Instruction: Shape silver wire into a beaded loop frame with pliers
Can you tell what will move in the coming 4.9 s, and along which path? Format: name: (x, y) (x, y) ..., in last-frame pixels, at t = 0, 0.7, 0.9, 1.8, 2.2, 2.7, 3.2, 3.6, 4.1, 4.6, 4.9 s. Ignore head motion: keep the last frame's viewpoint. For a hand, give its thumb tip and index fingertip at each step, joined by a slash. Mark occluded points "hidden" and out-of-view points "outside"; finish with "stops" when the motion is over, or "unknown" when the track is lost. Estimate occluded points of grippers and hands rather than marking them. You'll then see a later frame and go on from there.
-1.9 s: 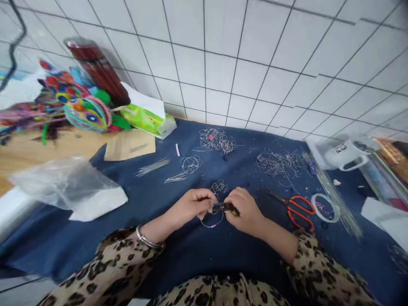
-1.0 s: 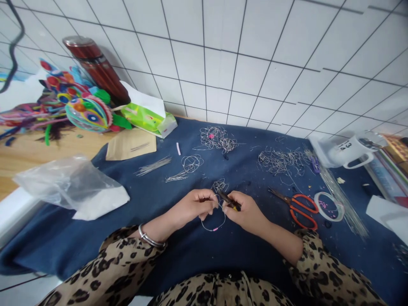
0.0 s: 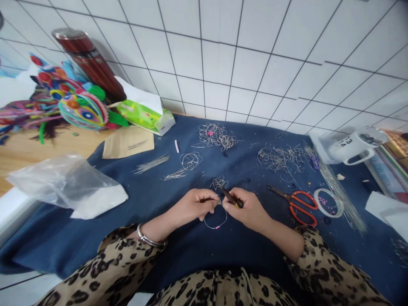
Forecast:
silver wire loop with pink beads: (215, 216) (214, 214) (213, 212) (212, 210) (213, 209) (213, 210) (214, 209) stops
pliers with black and yellow handles: (232, 199) (237, 194) (240, 191) (233, 195) stops
left hand: (217, 202)/(221, 204) (218, 201)/(218, 206) (216, 199)/(217, 203) (214, 197)/(215, 203) stops
right hand: (227, 205)/(227, 206) (231, 200)/(228, 198) (240, 192)/(237, 190) (241, 195)/(236, 191) (242, 194)/(239, 190) (242, 198)/(239, 195) (243, 197)/(240, 195) (238, 201)/(237, 198) (241, 201)/(240, 199) (241, 199)/(240, 198) (240, 199)/(238, 196)

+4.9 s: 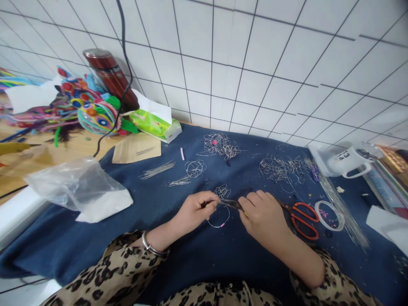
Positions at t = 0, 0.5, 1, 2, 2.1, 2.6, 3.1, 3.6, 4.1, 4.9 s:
pliers with black and yellow handles: (236, 205) (236, 204) (237, 203) (237, 203) (237, 202) (237, 203) (237, 203) (237, 204) (246, 199) (234, 203)

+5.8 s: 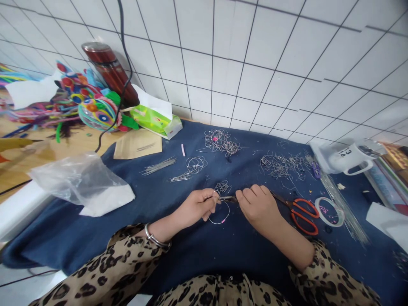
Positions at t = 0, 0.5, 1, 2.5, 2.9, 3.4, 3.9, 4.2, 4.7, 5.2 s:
silver wire loop with pink beads: (219, 211) (218, 212) (221, 211) (218, 214) (218, 214) (219, 214) (215, 198) (218, 202) (220, 208) (220, 207)
pliers with black and yellow handles: (235, 199) (234, 200) (236, 199) (234, 202) (234, 202) (234, 202) (239, 200) (237, 198) (243, 190) (237, 201)
left hand: (217, 199)/(220, 204) (218, 201)/(220, 205) (220, 199)/(223, 203) (219, 201)/(221, 206) (219, 201)/(221, 206) (219, 202)/(221, 206) (213, 191)/(217, 195) (216, 193)/(219, 196) (220, 196)/(222, 201) (220, 195)/(222, 199)
right hand: (242, 199)/(239, 194) (243, 200)/(238, 195) (242, 201)/(240, 200) (242, 201)/(240, 201) (242, 201)/(241, 202) (243, 202)/(241, 202) (237, 203)/(238, 201) (227, 212)/(233, 201) (233, 200)/(238, 193) (230, 208)/(231, 209)

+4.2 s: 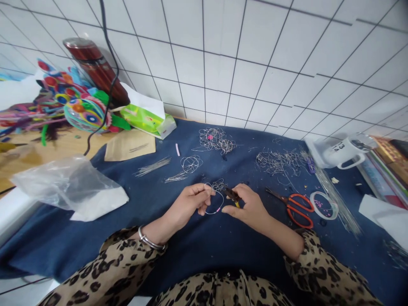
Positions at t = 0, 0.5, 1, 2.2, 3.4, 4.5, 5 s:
silver wire loop with pink beads: (214, 201) (216, 207) (216, 205) (219, 214) (219, 200) (215, 196) (213, 195)
pliers with black and yellow handles: (233, 196) (238, 188) (232, 199) (234, 197) (220, 174) (223, 172) (230, 176)
left hand: (211, 191)/(215, 195) (216, 195)/(217, 200) (215, 194)/(218, 198) (221, 204)/(223, 203) (217, 188)/(219, 188) (216, 183)/(217, 186) (217, 185)/(216, 187)
right hand: (223, 210)/(229, 199) (229, 198)/(233, 191) (226, 206)/(227, 207) (229, 206)/(229, 205) (219, 184)/(219, 185) (220, 181)/(220, 181) (227, 181)/(225, 182)

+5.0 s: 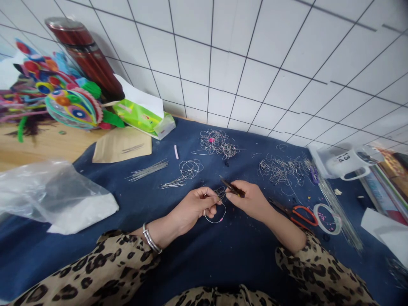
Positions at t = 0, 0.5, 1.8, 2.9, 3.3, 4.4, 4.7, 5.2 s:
silver wire loop with pink beads: (215, 210) (219, 222) (215, 214) (217, 213) (224, 213) (216, 219) stops
pliers with black and yellow handles: (234, 189) (237, 196) (231, 191) (231, 190) (235, 188) (228, 195) stops
left hand: (219, 198)/(218, 201) (226, 209)/(225, 214) (223, 204)/(222, 205) (216, 191)/(219, 198) (220, 197)/(222, 198) (223, 206)/(222, 207) (223, 209)/(224, 212) (223, 210)/(225, 212)
right hand: (231, 194)/(228, 194) (234, 203)/(230, 199) (226, 200)/(227, 201) (225, 198)/(227, 200) (231, 196)/(230, 198) (226, 203)/(227, 205) (226, 202)/(227, 204) (223, 201)/(225, 202)

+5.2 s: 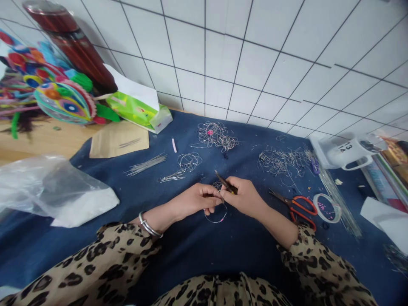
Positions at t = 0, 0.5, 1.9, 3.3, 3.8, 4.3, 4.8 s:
pliers with black and yellow handles: (228, 185) (226, 186) (234, 196) stops
right hand: (223, 192)/(224, 193) (220, 193)/(223, 193) (239, 200)/(240, 198) (243, 201)/(240, 199) (238, 203)/(238, 203) (235, 203)/(237, 204) (239, 203)/(241, 203)

